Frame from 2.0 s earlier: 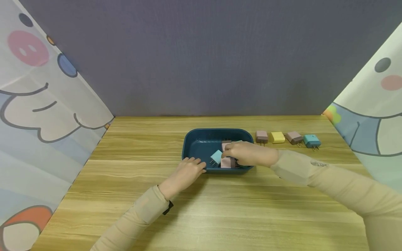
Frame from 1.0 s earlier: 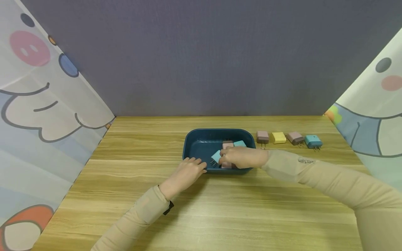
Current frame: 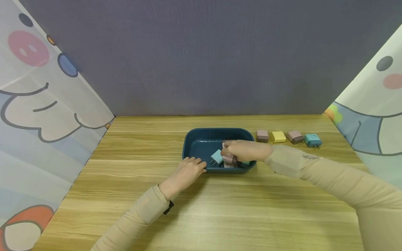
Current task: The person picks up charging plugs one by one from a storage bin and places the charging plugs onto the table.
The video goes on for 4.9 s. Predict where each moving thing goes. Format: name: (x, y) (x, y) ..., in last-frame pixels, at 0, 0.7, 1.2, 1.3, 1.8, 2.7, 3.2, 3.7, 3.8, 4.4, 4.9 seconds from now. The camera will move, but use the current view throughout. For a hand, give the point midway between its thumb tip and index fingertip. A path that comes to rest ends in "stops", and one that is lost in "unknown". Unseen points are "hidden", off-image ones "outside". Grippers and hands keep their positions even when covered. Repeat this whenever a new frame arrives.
pink charging plug: (229, 159) (236, 152) (244, 147) (247, 146) (257, 142) (276, 143) (280, 146) (282, 148) (282, 149) (282, 153) (281, 154)
right hand: (230, 159) (239, 154) (248, 147) (250, 146) (262, 142) (280, 144) (285, 148) (286, 151) (286, 151) (288, 154) (287, 156)

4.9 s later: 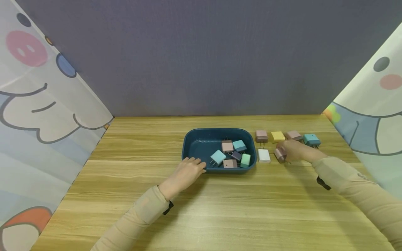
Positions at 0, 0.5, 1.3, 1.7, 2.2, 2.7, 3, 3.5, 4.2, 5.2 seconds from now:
right hand: (286, 156) (285, 157) (284, 156) (283, 155) (281, 152) (281, 150) (277, 148) (272, 146) (259, 145) (242, 158)

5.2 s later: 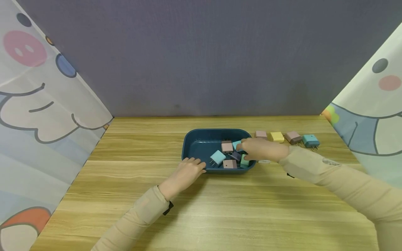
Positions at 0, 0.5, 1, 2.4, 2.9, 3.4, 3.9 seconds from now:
green charging plug: (244, 161) (243, 161) (243, 161) (244, 160) (245, 156) (249, 151) (253, 148)
right hand: (242, 158) (241, 163) (242, 166) (243, 162) (245, 159) (249, 156) (253, 152)

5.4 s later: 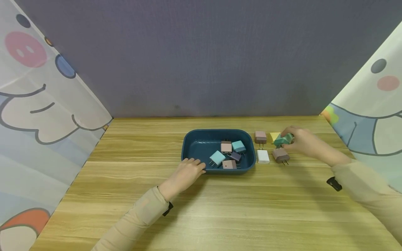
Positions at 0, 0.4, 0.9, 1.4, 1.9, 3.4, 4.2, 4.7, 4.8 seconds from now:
green charging plug: (284, 141) (294, 141) (301, 144) (303, 147) (303, 148) (301, 152) stops
right hand: (286, 143) (297, 142) (303, 145) (307, 148) (307, 151) (305, 152) (308, 159) stops

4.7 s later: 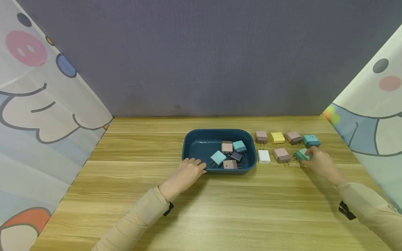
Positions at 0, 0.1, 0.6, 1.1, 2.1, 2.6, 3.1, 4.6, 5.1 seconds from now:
right hand: (309, 160) (309, 160) (310, 158) (300, 150) (282, 140) (268, 137) (256, 133) (226, 144) (221, 145)

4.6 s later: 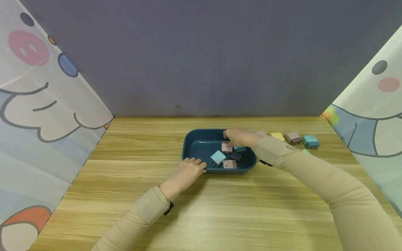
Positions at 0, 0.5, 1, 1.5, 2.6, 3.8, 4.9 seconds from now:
pink charging plug: (227, 148) (227, 148) (227, 148) (226, 148) (225, 145) (238, 143) (266, 140)
right hand: (226, 144) (221, 145) (222, 147) (223, 148) (221, 143) (236, 144) (266, 140)

